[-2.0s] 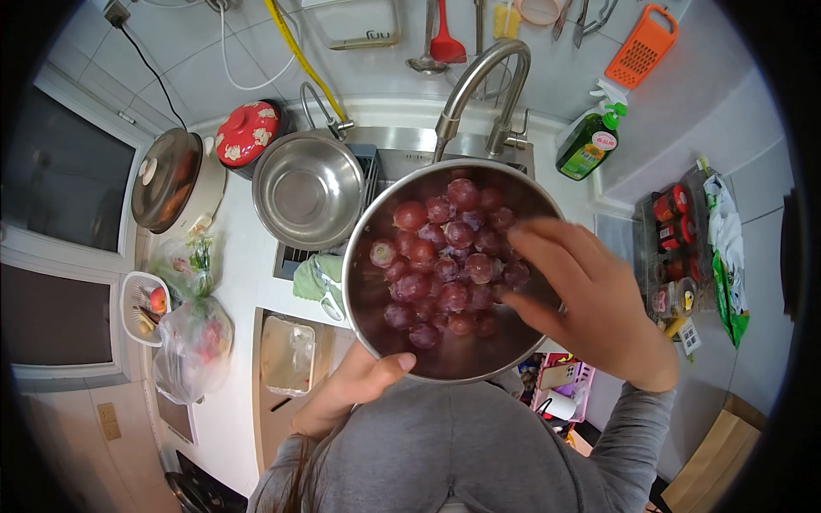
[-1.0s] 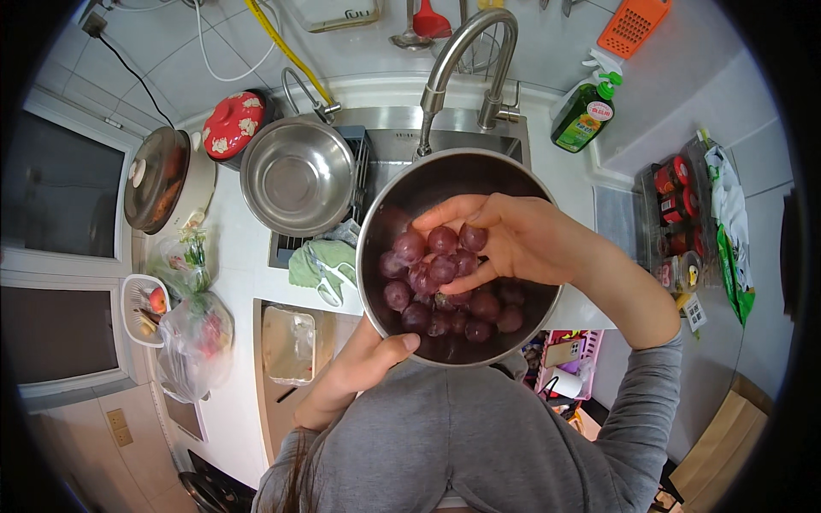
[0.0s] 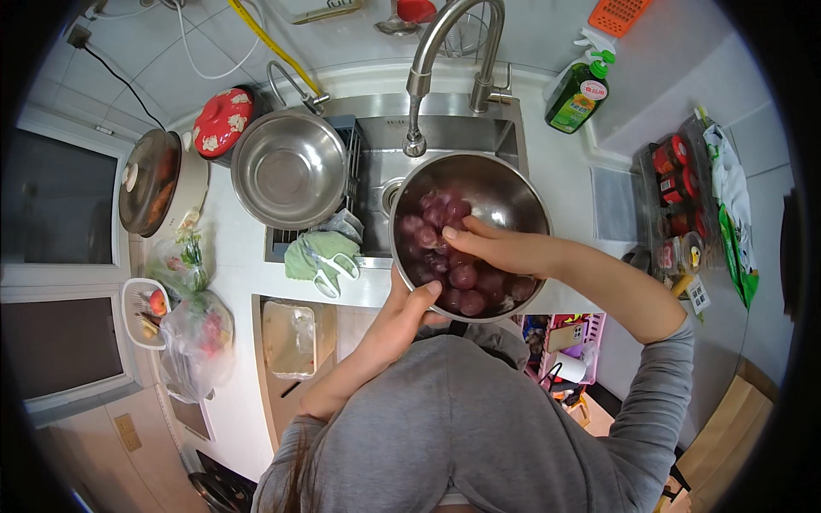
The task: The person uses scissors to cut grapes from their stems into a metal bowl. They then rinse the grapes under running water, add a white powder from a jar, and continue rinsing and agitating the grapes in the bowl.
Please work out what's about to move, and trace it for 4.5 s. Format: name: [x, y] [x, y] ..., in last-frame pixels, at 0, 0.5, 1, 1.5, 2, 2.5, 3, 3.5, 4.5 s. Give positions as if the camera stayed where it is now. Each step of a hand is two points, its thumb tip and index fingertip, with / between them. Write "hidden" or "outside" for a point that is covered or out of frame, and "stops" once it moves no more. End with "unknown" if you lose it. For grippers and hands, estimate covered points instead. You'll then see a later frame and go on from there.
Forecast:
metal bowl with grapes: [471, 237] [465, 237] [464, 237] [459, 235] [453, 229] [450, 229] [521, 200] [563, 79] [525, 129]
red grapes: [453, 254] [451, 245] [451, 240] [450, 244] [443, 240] [442, 236] [514, 213] [557, 86] [524, 137]
left hand: [435, 284]/[422, 250] [431, 303]/[405, 245] [423, 305]/[414, 248] [418, 303]/[410, 249] [423, 299]/[399, 248] [412, 304]/[397, 249] [484, 225]/[480, 205] [541, 98]/[525, 84] [501, 154]/[498, 142]
right hand: [449, 229]/[446, 237] [468, 186]/[426, 222] [498, 155]/[424, 238] [518, 149]/[421, 234] [474, 235]/[478, 200] [490, 263]/[471, 235] [625, 112]/[619, 112] [597, 57]/[592, 63] [594, 46]/[598, 46]

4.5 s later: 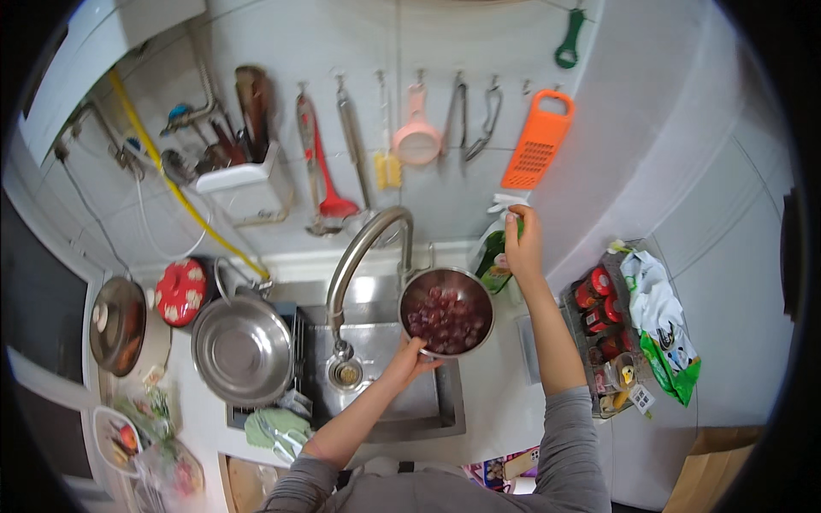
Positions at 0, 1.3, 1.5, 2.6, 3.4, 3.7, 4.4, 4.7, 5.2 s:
metal bowl with grapes: [446, 312] [341, 377] [341, 371] [379, 381] [379, 380] [371, 380] [375, 376] [378, 376] [366, 372]
red grapes: [445, 319] [346, 381] [346, 376] [372, 386] [373, 385] [360, 390] [372, 379] [373, 385] [365, 383]
left hand: [424, 342]/[423, 326] [336, 411]/[332, 397] [340, 406]/[334, 390] [362, 411]/[352, 390] [360, 412]/[356, 394] [353, 411]/[347, 391] [358, 410]/[354, 390] stops
right hand: [505, 219]/[511, 214] [423, 346]/[424, 341] [414, 373]/[412, 367] [370, 382]/[368, 360] [368, 384]/[360, 360] [378, 413]/[353, 394] [377, 407]/[356, 390] [371, 386]/[359, 373] [378, 373]/[381, 371]

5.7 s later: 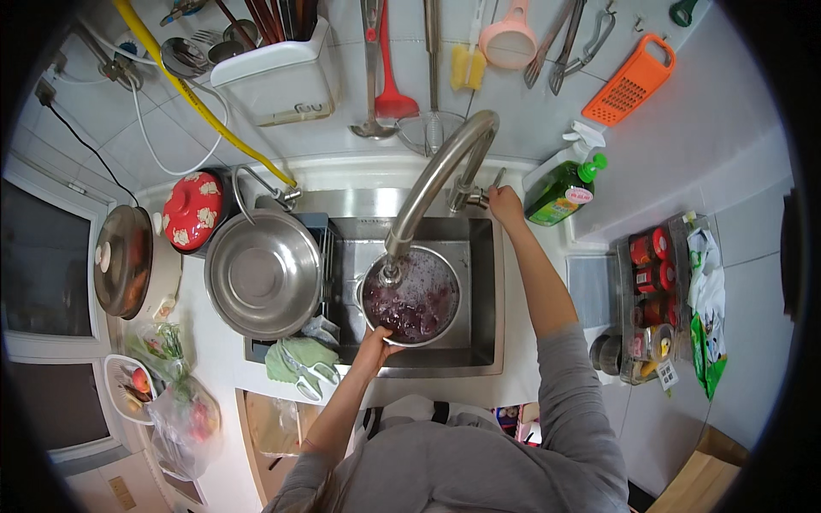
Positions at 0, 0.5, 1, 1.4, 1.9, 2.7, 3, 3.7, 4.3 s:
metal bowl with grapes: [410, 295] [415, 327] [508, 362] [531, 371] stops
red grapes: [409, 305] [413, 336] [493, 366] [510, 365] [508, 355] [507, 359] [507, 357] [507, 364] [519, 363]
left hand: [388, 331]/[389, 315] [385, 356]/[385, 338] [469, 365]/[472, 341] [505, 348]/[514, 330] [499, 346]/[502, 337] [498, 354]/[507, 342] [499, 352]/[505, 340] [515, 344]/[517, 335] [516, 326]/[517, 342]
right hand: [490, 188]/[497, 194] [468, 262]/[472, 253] [488, 351]/[495, 343] [512, 340]/[517, 335] [517, 352]/[520, 351] [514, 357]/[518, 346] [512, 355]/[517, 344] [519, 346]/[520, 346] [541, 343]/[530, 350]

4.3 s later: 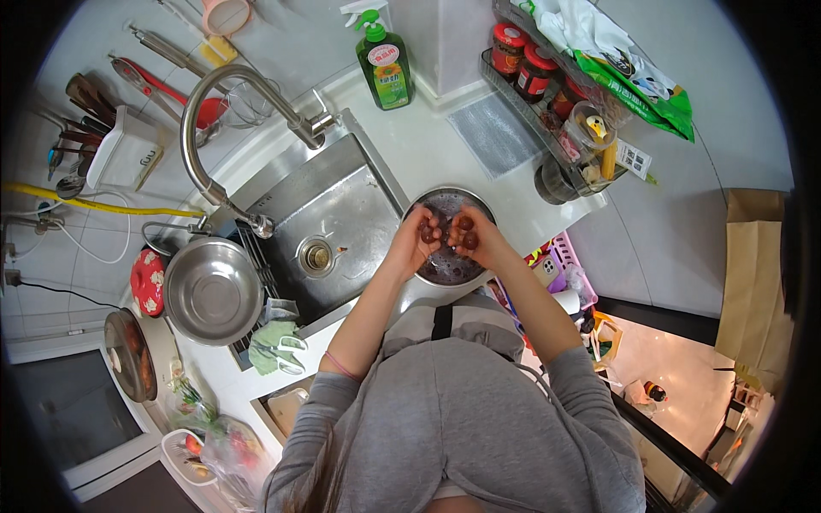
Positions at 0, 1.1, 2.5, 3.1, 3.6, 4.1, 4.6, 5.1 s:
left hand: [417, 204]/[428, 219] [437, 208]/[435, 210] [435, 208]/[443, 219] [429, 209]/[435, 222] [427, 210]/[437, 222] [438, 242]/[439, 224] [436, 249]/[435, 225] [437, 218]/[442, 221]
right hand: [461, 207]/[455, 220] [442, 220]/[446, 211] [459, 207]/[453, 227] [460, 218]/[458, 226] [470, 210]/[464, 223] [461, 257]/[458, 239] [453, 245]/[447, 229] [445, 226]/[450, 227]

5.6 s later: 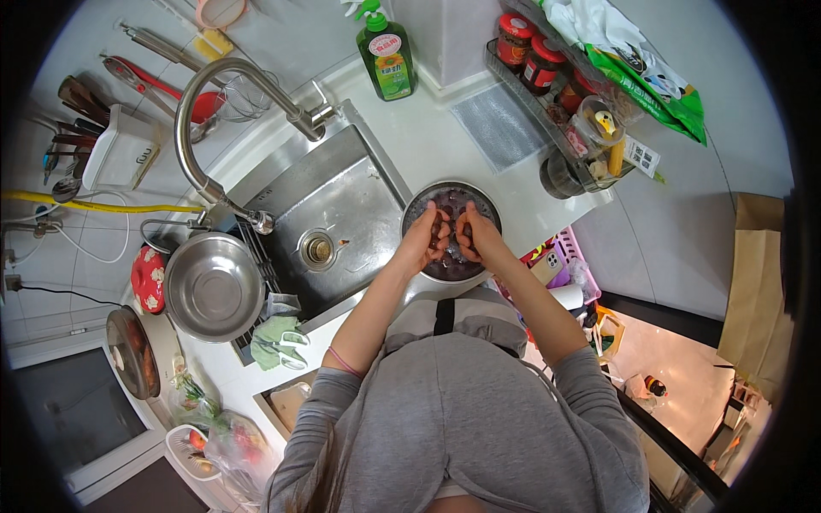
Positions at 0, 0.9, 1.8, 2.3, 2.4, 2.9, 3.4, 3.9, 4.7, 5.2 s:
metal bowl with grapes: [452, 231] [452, 231] [452, 231] [452, 231] [452, 231] [452, 231] [452, 231] [466, 224] [378, 388] outside
red grapes: [452, 233] [450, 224] [452, 225] [451, 236] [450, 237] [452, 234] [443, 235] [461, 226] [375, 397] outside
left hand: [436, 207]/[446, 219] [442, 258]/[446, 235] [439, 241]/[445, 220] [438, 225]/[436, 219] [440, 226]/[437, 222] [445, 231]/[447, 229] [406, 233]/[407, 224] [411, 241]/[405, 242] [416, 421]/[416, 407] [501, 510]/[495, 502]
right hand: [464, 211]/[458, 228] [467, 255]/[462, 237] [460, 238]/[462, 234] [457, 225]/[456, 223] [462, 221]/[458, 217] [468, 223]/[462, 215] [466, 232]/[461, 225] [500, 242]/[504, 229] [322, 339]/[324, 331] [431, 503]/[414, 503]

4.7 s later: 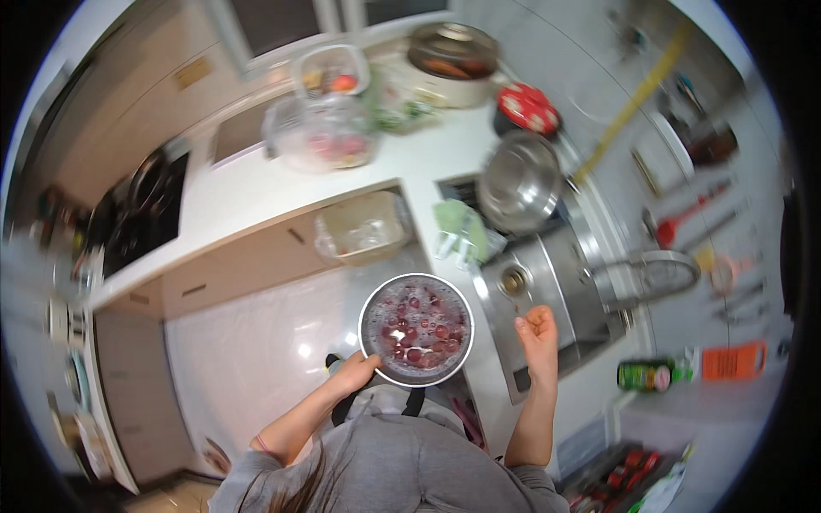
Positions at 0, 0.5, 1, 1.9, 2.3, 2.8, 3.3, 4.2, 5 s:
metal bowl with grapes: [416, 330] [202, 363] [149, 398] [104, 402] [101, 400] [93, 397] stops
red grapes: [417, 331] [194, 365] [143, 398] [102, 401] [100, 400] [93, 398] stops
gray cabinet door: hidden [128, 346] [128, 346] [128, 346] [126, 357] [122, 336] [118, 313] [97, 322] [97, 322]
jar with pale yellow spout top: hidden hidden hidden hidden hidden hidden hidden [119, 334] [93, 373]
left hand: [379, 362]/[386, 361] [210, 399]/[218, 391] [163, 414]/[170, 409] [115, 414]/[122, 414] [112, 410]/[120, 412] [107, 382]/[115, 384] [120, 363]/[124, 361] [119, 377]/[121, 376] [94, 390]/[91, 386]
right hand: [517, 319]/[522, 322] [239, 333]/[239, 310] [161, 328]/[160, 318] [120, 369]/[122, 365] [124, 374]/[124, 370] [136, 353]/[135, 345] [138, 313]/[140, 302] [120, 342]/[119, 327] [99, 366]/[89, 356]

